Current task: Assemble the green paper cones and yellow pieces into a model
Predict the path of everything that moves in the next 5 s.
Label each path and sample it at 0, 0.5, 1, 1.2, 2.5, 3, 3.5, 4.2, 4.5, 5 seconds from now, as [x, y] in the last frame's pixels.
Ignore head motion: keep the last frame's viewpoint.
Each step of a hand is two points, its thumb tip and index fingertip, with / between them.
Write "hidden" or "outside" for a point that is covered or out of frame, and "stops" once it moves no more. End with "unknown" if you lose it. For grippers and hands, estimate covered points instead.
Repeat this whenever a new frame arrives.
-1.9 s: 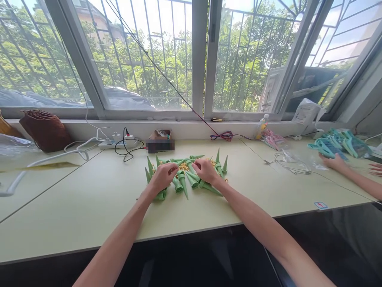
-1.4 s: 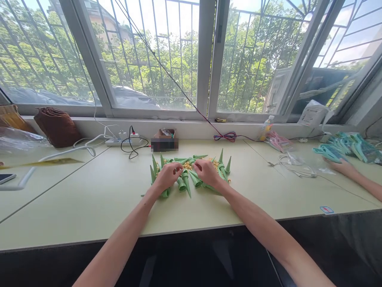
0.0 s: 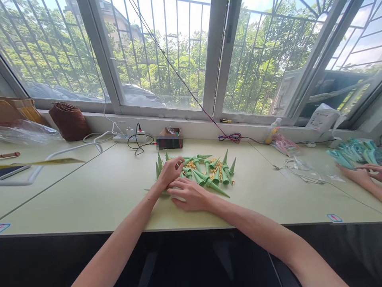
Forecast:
green paper cone: hidden hidden hidden hidden [190, 164] [187, 162] [185, 160] [179, 157] stops
right hand: [173, 199]/[167, 196] [175, 195]/[172, 195] [176, 191]/[174, 192] [178, 192]/[174, 191] [188, 169]/[192, 165] [186, 174]/[189, 166] [187, 170]/[189, 164] [194, 169]/[192, 162] [195, 171]/[190, 164] [195, 171]/[189, 169]

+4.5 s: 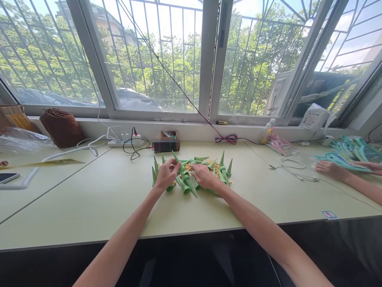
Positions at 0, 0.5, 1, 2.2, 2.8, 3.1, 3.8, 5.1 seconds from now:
right hand: [193, 174]/[187, 167] [193, 174]/[186, 172] [193, 175]/[187, 171] [194, 176]/[188, 179] [193, 175]/[187, 175] [193, 175]/[188, 175] [194, 174]/[189, 173] [191, 170]/[186, 168]

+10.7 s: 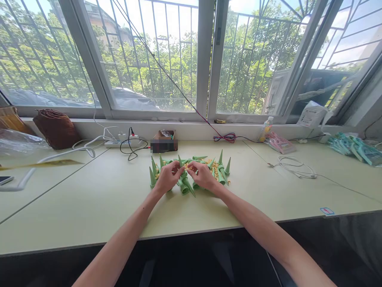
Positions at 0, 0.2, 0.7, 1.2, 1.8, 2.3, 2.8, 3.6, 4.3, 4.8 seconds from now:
left hand: [185, 168]/[180, 172] [185, 168]/[180, 172] [184, 168]/[180, 171] [185, 168]/[180, 170] [186, 173]/[183, 172] [189, 176]/[184, 170] [189, 178]/[187, 166] [187, 176]/[188, 164] [186, 178]/[189, 162] [187, 178]/[190, 160]

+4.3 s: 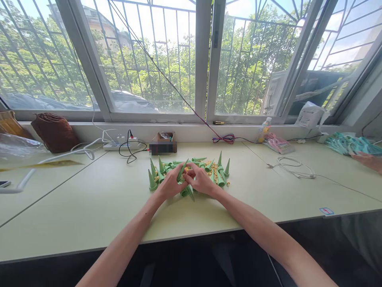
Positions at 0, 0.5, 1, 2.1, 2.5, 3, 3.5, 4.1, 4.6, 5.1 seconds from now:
left hand: [186, 180]/[189, 164] [186, 180]/[189, 162] [186, 179]/[189, 166] [186, 179]/[189, 168] [186, 178]/[189, 166] [186, 179]/[187, 168] [186, 180]/[186, 166] [187, 179]/[183, 177] [186, 178]/[186, 178] [186, 180]/[189, 177]

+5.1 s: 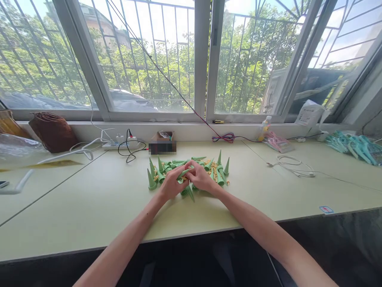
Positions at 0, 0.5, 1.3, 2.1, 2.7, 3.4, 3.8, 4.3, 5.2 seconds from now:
green paper cone: [184, 173] [184, 175] [184, 174] [180, 175] stops

